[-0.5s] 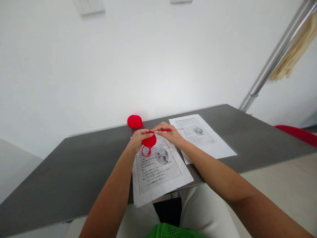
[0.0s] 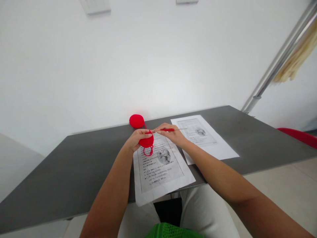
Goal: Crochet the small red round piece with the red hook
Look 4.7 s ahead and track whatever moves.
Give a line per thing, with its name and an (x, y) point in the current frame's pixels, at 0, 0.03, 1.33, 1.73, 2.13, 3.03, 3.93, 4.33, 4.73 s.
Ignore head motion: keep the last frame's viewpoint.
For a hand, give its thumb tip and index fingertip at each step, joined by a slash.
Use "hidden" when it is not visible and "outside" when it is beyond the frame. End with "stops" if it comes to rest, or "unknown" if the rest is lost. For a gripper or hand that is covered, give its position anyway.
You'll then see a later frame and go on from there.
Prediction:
small red round crochet piece: (147, 141) (147, 141) (140, 150) (140, 151) (140, 151) (144, 148) (155, 138) stops
left hand: (153, 136)/(153, 134) (153, 136)/(153, 134) (148, 146)/(148, 148) (147, 147)/(148, 148) (147, 148)/(148, 149) (150, 142)/(152, 142) (155, 133)/(156, 135) (151, 127)/(155, 128) (155, 135)/(155, 125)
right hand: (158, 132)/(155, 132) (158, 132)/(155, 132) (158, 140)/(157, 139) (158, 140)/(157, 140) (159, 141)/(158, 140) (155, 137)/(154, 137) (158, 130)/(155, 130) stops

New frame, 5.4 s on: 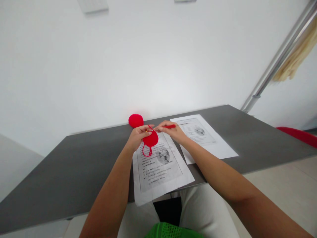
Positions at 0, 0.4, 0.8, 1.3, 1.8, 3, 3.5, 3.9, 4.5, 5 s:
red-handled crochet hook: (170, 126) (172, 125) (172, 126) (172, 127) (167, 133) (166, 138) (163, 138) (163, 135) (164, 132) (168, 128)
right hand: (159, 128)/(157, 129) (162, 127)/(162, 128) (162, 129)/(163, 130) (160, 131)/(162, 132) (159, 133)/(158, 136) (157, 134)/(153, 134) (155, 134)/(154, 134) (156, 134)/(154, 134) (157, 134)/(156, 135) (158, 131)/(158, 133)

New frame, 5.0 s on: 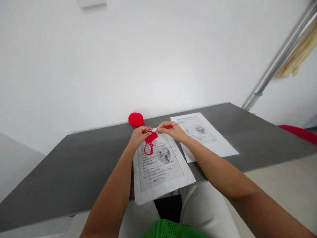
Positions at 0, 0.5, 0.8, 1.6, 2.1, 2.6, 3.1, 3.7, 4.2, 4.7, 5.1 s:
small red round crochet piece: (151, 138) (153, 137) (150, 137) (151, 133) (146, 130) (153, 137) (153, 132) (155, 135) (155, 139) (155, 140) (153, 135)
left hand: (151, 133)/(152, 131) (153, 134)/(151, 131) (152, 132)/(151, 130) (154, 129)/(154, 125) (152, 128)/(153, 126) (155, 131)/(156, 125) (157, 129)/(155, 123) (156, 131)/(157, 128) (156, 136)/(159, 133) (157, 136)/(157, 131) (156, 130)/(155, 124)

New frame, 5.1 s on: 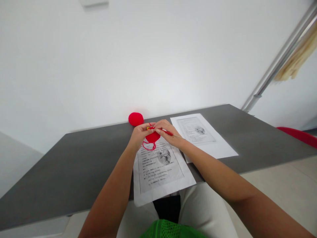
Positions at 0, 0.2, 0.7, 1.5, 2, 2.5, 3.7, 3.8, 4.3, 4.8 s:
small red round crochet piece: (153, 136) (153, 136) (151, 137) (143, 139) (140, 142) (139, 143) (139, 144) (139, 144) (144, 145) (146, 143)
left hand: (156, 130)/(155, 124) (156, 130)/(155, 124) (154, 131)/(154, 124) (149, 133)/(151, 127) (147, 137)/(150, 132) (145, 137)/(149, 134) (145, 139)/(148, 136) (146, 139)/(148, 137) (150, 142)/(149, 139) (151, 139)/(150, 136)

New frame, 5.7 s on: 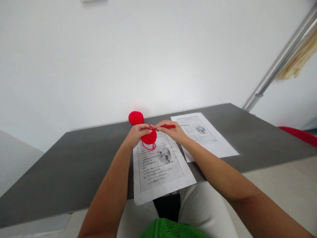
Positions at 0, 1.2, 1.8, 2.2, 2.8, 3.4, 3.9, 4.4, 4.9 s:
small red round crochet piece: (149, 137) (152, 137) (153, 136) (152, 135) (155, 132) (153, 134) (151, 135) (151, 136) (152, 137)
red-handled crochet hook: (169, 126) (171, 127) (167, 130) (168, 132) (166, 136) (164, 133) (164, 132) (168, 126) (170, 124)

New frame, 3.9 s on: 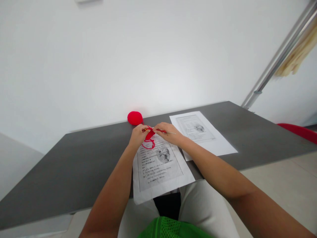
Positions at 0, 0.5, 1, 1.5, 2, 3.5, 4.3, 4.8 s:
small red round crochet piece: (150, 134) (150, 136) (151, 137) (151, 142) (151, 140) (150, 138) (141, 139) (138, 140)
red-handled crochet hook: (162, 131) (166, 126) (168, 123) (165, 131) (166, 130) (166, 132) (166, 129) (166, 130)
left hand: (149, 130)/(152, 130) (149, 131)/(151, 131) (151, 134)/(151, 133) (152, 138)/(153, 137) (152, 135)/(153, 135) (152, 134)/(155, 125) (148, 134)/(151, 125) (144, 135)/(150, 129)
right hand: (155, 131)/(152, 132) (156, 127)/(156, 129) (157, 125)/(156, 126) (154, 134)/(152, 134) (155, 131)/(152, 133) (154, 131)/(153, 131) (154, 131)/(151, 131) (153, 133)/(151, 133)

